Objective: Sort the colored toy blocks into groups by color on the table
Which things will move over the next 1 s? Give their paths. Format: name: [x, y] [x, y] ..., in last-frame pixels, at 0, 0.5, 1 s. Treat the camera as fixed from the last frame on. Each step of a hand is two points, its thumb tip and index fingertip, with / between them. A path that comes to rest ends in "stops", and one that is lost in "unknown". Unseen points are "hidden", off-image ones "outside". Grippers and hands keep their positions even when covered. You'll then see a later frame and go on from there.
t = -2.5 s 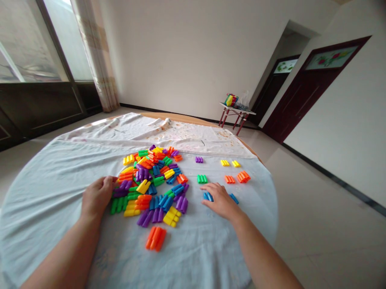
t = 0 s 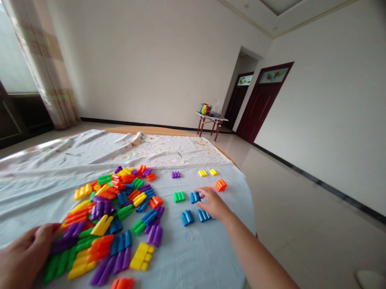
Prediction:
blue toy block: [195, 197] [197, 206] [189, 214]
right hand: [199, 203]/[193, 191] [203, 213]/[195, 199] [193, 226]/[183, 205]

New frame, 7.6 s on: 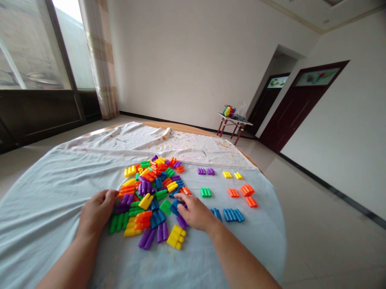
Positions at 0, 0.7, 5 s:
blue toy block: [176, 206] [174, 206] [219, 238]
left hand: [115, 192]/[117, 196] [117, 189]/[120, 186] [107, 193]/[113, 190]
right hand: [179, 207]/[173, 197] [176, 206]/[170, 200] [230, 219]/[226, 208]

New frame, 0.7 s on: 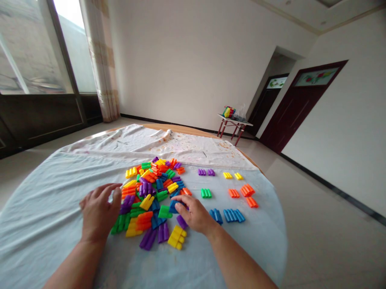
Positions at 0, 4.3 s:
blue toy block: [175, 206] [220, 238]
left hand: [118, 190]/[122, 187] [109, 194]/[114, 191]
right hand: [177, 206]/[171, 200] [230, 219]/[227, 208]

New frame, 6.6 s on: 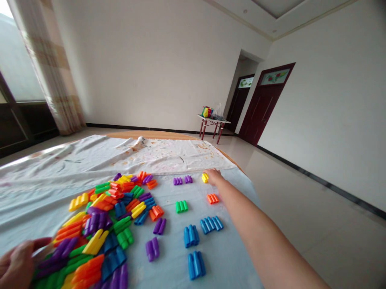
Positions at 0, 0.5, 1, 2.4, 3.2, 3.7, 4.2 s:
yellow toy block: [139, 210] [139, 210] [139, 210] [137, 236] [218, 174] [218, 175] [223, 181]
right hand: [210, 180]/[203, 175] [200, 181]/[192, 175] [176, 216]/[168, 211] [139, 244]/[134, 230] [222, 177]/[217, 173] [223, 174]/[216, 169] [210, 213]/[202, 209]

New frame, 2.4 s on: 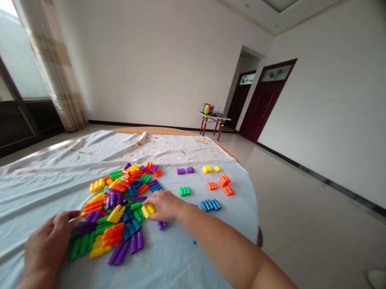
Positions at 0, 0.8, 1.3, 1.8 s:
yellow toy block: [148, 210] [217, 165] [216, 165] [220, 167]
right hand: [150, 217]/[145, 207] [220, 168]/[215, 164] [222, 165]/[215, 160] [208, 193]/[202, 190]

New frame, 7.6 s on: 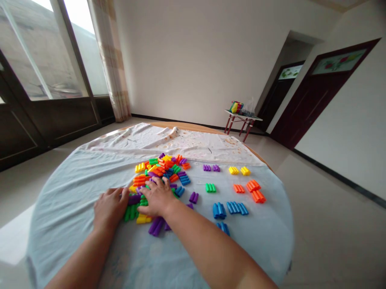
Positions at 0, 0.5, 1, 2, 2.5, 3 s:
yellow toy block: [165, 198] [175, 202] [173, 212] stops
orange toy block: [169, 208] [182, 207] stops
purple toy block: [167, 226] [176, 222] stops
purple toy block: hidden hidden [188, 196] [212, 172] [221, 163] [216, 164]
right hand: [135, 211]/[139, 191] [172, 214]/[174, 196] [193, 195]/[182, 188] [169, 210]/[173, 200] [219, 164]/[222, 163] [213, 165]/[217, 163]

